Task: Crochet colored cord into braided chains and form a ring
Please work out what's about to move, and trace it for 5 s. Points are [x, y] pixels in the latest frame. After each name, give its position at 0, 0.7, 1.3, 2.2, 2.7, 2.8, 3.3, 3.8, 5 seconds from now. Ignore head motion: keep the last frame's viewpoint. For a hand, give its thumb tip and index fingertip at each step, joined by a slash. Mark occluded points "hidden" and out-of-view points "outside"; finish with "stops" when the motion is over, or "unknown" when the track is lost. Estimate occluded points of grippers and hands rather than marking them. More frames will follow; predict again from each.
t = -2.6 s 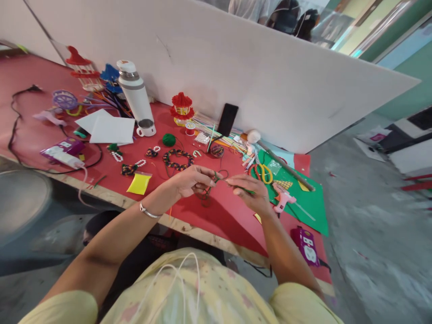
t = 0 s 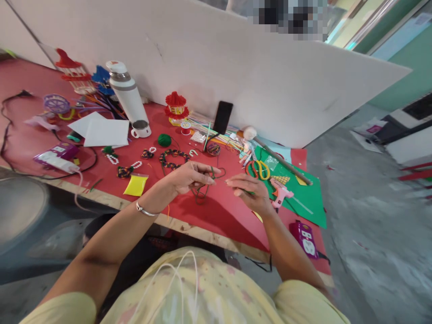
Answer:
green-handled crochet hook: [244, 191] [237, 188] [252, 194] [247, 196] [244, 192] [249, 190] [244, 190] [245, 195] [255, 200]
dark green crocheted cord: [212, 176] [218, 175] [217, 184] [214, 182] [224, 185] [224, 183] [220, 182] [219, 178] [218, 188]
left hand: [214, 183]/[220, 174] [227, 175]/[226, 162] [219, 191]/[221, 184] [218, 190]/[223, 180] [227, 191]/[233, 184] [225, 190]/[231, 184] [228, 192]/[235, 177] [231, 186]/[226, 164] [219, 196]/[228, 188]
right hand: [234, 192]/[227, 184] [233, 185]/[230, 176] [243, 194]/[235, 191] [236, 193]/[231, 187] [252, 183]/[241, 188] [252, 183]/[244, 186] [245, 186]/[235, 184] [244, 188]/[237, 185] [250, 197]/[242, 196]

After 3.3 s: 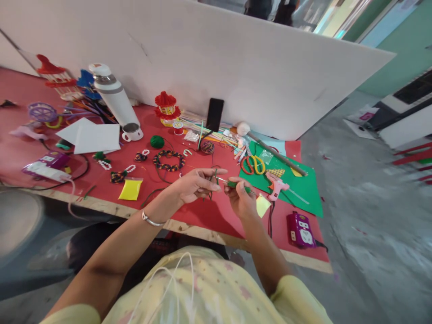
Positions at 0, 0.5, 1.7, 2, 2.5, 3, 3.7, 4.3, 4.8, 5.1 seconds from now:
green-handled crochet hook: [238, 186] [239, 191] [248, 196] [233, 189] [238, 193] [240, 193] [235, 191] [232, 187] [233, 188] [241, 189]
left hand: [221, 189]/[228, 173] [224, 183]/[219, 162] [212, 194]/[221, 185] [218, 186]/[220, 168] [213, 189]/[219, 177] [211, 194]/[218, 188] [218, 188]/[222, 175] [215, 192]/[222, 182] [219, 189]/[221, 173] [209, 198]/[219, 183]
right hand: [238, 182]/[229, 181] [237, 184]/[231, 181] [243, 193]/[236, 193] [234, 182]/[227, 182] [232, 192]/[226, 186] [244, 185]/[236, 190] [233, 189]/[226, 183] [236, 183]/[227, 183] [230, 185]/[225, 180] [232, 190]/[225, 184]

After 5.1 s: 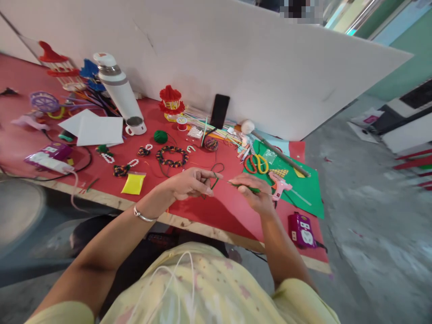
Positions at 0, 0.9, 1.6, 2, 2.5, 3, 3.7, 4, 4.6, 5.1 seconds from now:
green-handled crochet hook: [247, 188] [234, 193] [242, 188] [236, 185] [236, 186] [235, 187] [234, 190] [230, 188] [226, 150] [226, 143]
dark green crocheted cord: [213, 182] [216, 182] [216, 187] [214, 179] [214, 178] [213, 177] [210, 180] [208, 182] [201, 148] [205, 141]
left hand: [214, 195]/[224, 181] [222, 188]/[224, 169] [213, 197]/[217, 192] [213, 184]/[218, 188] [220, 182]/[221, 176] [221, 181]/[218, 169] [217, 185]/[219, 178] [214, 179]/[214, 176] [208, 152]/[206, 135] [207, 143]/[204, 134]
right hand: [238, 188]/[231, 182] [229, 186]/[225, 178] [243, 179]/[235, 184] [235, 182]/[228, 175] [234, 182]/[226, 175] [225, 183]/[225, 178] [219, 188]/[220, 185] [214, 189]/[214, 182] [212, 151]/[207, 147] [215, 141]/[212, 139]

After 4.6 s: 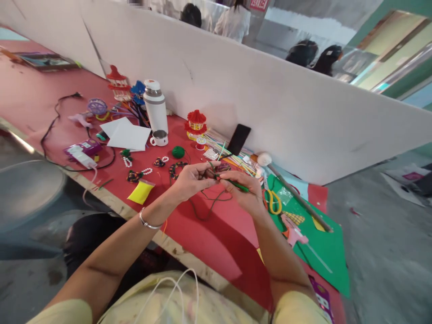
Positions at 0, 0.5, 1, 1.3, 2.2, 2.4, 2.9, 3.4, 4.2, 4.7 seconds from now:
green-handled crochet hook: [238, 185] [239, 174] stops
dark green crocheted cord: [213, 176] [218, 167] [215, 173] [214, 173] [215, 174] [215, 174] [214, 176] stops
left hand: [219, 183]/[221, 164] [220, 170]/[218, 160] [216, 171]/[215, 164] [215, 171]/[215, 165] [216, 172]/[215, 166] [216, 173]/[216, 167] [216, 173]/[216, 166] [215, 174]/[216, 168] [216, 177]/[217, 169] [215, 177]/[217, 171]
right hand: [223, 183]/[219, 177] [228, 170]/[226, 167] [227, 171]/[226, 170] [226, 172]/[224, 171] [226, 172]/[224, 170] [225, 172]/[224, 171] [225, 173]/[224, 171] [226, 174]/[224, 172] [227, 175]/[224, 173] [226, 177]/[223, 175]

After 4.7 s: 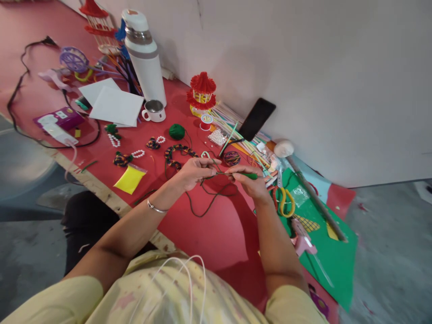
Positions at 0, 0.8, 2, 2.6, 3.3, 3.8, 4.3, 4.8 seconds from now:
green-handled crochet hook: [248, 176] [245, 176] [244, 177] [245, 176] [245, 176] [245, 176] [240, 178] [242, 185]
left hand: [218, 174]/[222, 164] [218, 170]/[218, 162] [217, 167]/[216, 160] [218, 167]/[217, 160] [218, 167]/[217, 160] [218, 167]/[217, 161] [219, 166]/[217, 157] [221, 168]/[217, 153]
right hand: [233, 175]/[230, 172] [231, 174]/[226, 171] [230, 172]/[225, 169] [230, 171]/[226, 169] [231, 171]/[226, 169] [230, 171]/[225, 169] [227, 172]/[221, 167] [229, 178]/[224, 170]

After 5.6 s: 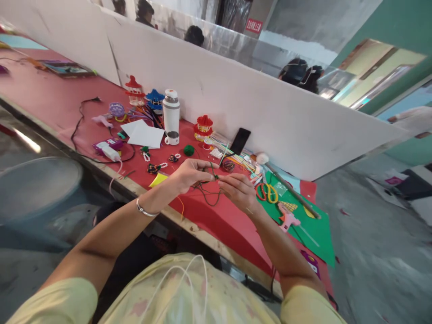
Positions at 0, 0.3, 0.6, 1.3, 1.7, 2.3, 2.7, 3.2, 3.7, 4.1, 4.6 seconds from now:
green-handled crochet hook: [238, 191] [238, 191] [235, 185] [238, 183] [241, 181] [241, 183] [240, 183] [242, 182] [247, 185] [248, 184] [244, 180]
dark green crocheted cord: [215, 176] [214, 173] [211, 172] [214, 174] [216, 175] [217, 171] [219, 170] [219, 175] [220, 179] [220, 182] [224, 172]
left hand: [216, 178]/[219, 168] [215, 174]/[217, 166] [212, 173]/[215, 166] [214, 173]/[216, 170] [216, 176]/[221, 172] [221, 174]/[222, 168] [223, 171]/[221, 165] [221, 176]/[223, 170] [219, 180]/[225, 176] [219, 184]/[227, 182] [229, 175]/[228, 169]
right hand: [222, 189]/[216, 185] [224, 187]/[217, 182] [222, 184]/[217, 178] [227, 182]/[222, 178] [229, 180]/[225, 177] [231, 179]/[226, 175] [231, 179]/[227, 175] [235, 182]/[231, 177] [236, 189]/[233, 182] [239, 188]/[233, 184] [237, 180]/[232, 174]

